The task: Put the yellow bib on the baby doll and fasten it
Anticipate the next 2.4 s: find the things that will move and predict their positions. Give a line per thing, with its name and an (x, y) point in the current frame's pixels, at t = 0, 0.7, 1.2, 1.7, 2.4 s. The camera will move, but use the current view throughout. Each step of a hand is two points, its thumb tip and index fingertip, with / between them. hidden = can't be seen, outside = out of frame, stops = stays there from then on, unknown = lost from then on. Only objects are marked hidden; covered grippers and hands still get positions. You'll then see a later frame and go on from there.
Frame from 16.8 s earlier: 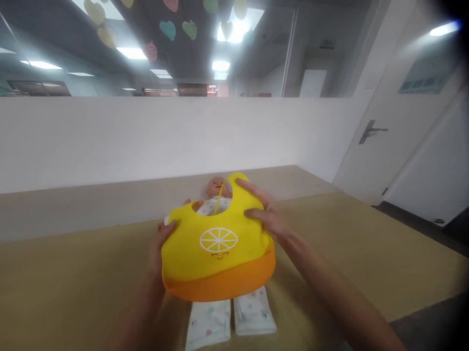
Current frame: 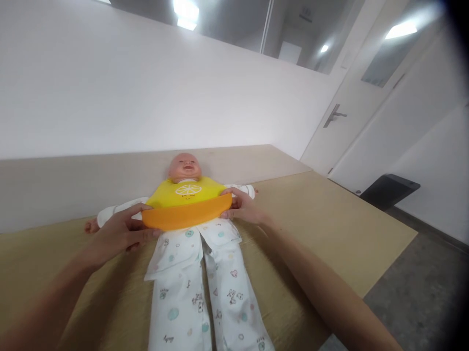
left hand: (161, 231)/(160, 214) (146, 208)/(151, 206) (140, 223)/(128, 241) (180, 268)/(179, 251) (176, 266)/(188, 261)
right hand: (223, 217)/(222, 197) (227, 198)/(226, 187) (235, 239)/(237, 226) (235, 244)/(228, 243) (235, 249)/(227, 256)

